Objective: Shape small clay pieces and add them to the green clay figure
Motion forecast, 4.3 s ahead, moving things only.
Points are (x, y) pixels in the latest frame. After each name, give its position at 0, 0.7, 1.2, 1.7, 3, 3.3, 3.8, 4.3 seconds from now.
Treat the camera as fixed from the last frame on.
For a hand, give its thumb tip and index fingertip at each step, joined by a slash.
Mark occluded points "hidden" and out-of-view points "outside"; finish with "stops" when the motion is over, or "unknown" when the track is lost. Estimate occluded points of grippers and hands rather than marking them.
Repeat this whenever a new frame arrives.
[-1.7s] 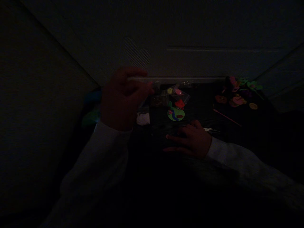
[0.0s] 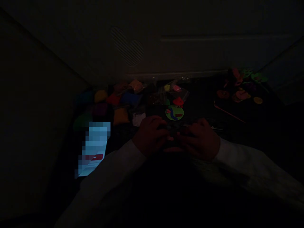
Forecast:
left hand: (166, 136)/(170, 136) (168, 137)/(169, 134) (169, 136)/(170, 133) (167, 135)/(169, 132) (170, 138)/(171, 137) (171, 138)/(171, 137) (165, 135)/(169, 135) (164, 143)/(173, 139)
right hand: (184, 145)/(176, 137) (187, 142)/(179, 132) (184, 145)/(178, 134) (185, 145)/(178, 133) (183, 151)/(174, 140) (183, 150)/(174, 139) (186, 149)/(178, 142) (186, 149)/(178, 140)

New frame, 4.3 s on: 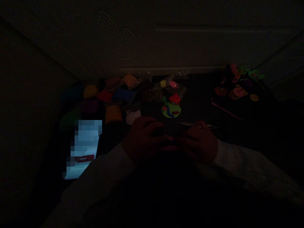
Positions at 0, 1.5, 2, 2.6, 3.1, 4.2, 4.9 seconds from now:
left hand: (159, 142)/(169, 137) (167, 143)/(171, 139) (167, 143)/(171, 138) (161, 138)/(166, 135) (163, 137)/(167, 134) (157, 143)/(164, 137) (160, 144)/(167, 135)
right hand: (183, 148)/(175, 139) (181, 147)/(174, 140) (181, 146)/(174, 140) (182, 143)/(177, 138) (181, 140)/(174, 135) (177, 147)/(167, 136) (178, 145)/(170, 137)

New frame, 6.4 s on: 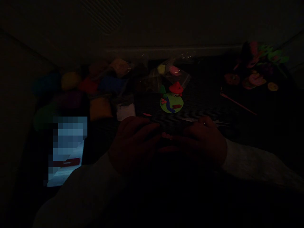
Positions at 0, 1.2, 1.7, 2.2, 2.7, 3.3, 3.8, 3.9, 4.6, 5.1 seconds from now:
left hand: (156, 145)/(162, 137) (153, 145)/(162, 135) (153, 144)/(162, 135) (153, 145)/(161, 136) (157, 147)/(166, 138) (158, 149)/(168, 138) stops

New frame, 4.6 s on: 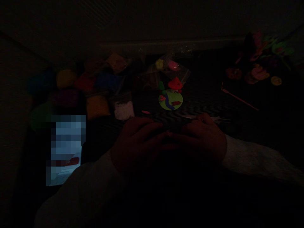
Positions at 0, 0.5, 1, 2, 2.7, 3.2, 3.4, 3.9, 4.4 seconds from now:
left hand: (158, 146)/(168, 135) (159, 146)/(170, 136) (162, 146)/(172, 136) (164, 147)/(173, 136) (164, 147)/(174, 136) (163, 147)/(173, 138) (163, 147)/(171, 139) (160, 143)/(165, 135) (157, 141)/(163, 134)
right hand: (181, 143)/(170, 134) (181, 143)/(171, 135) (182, 143)/(173, 134) (183, 142)/(175, 134) (183, 142)/(176, 135) (182, 143)/(174, 135) (181, 143)/(172, 134) (176, 138)/(176, 130) (176, 135)/(176, 129)

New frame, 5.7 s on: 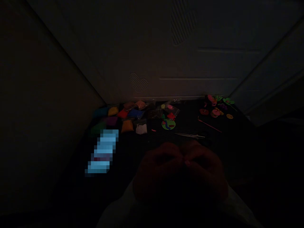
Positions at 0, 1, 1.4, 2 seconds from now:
small pink clay piece: (186, 162) (179, 151) (174, 146) (164, 137)
left hand: (183, 161)/(181, 162) (177, 155)/(179, 154) (171, 147)/(174, 143) (163, 141)/(164, 139)
right hand: (184, 167)/(184, 163) (183, 158)/(178, 151) (179, 157)/(174, 144) (181, 148)/(178, 135)

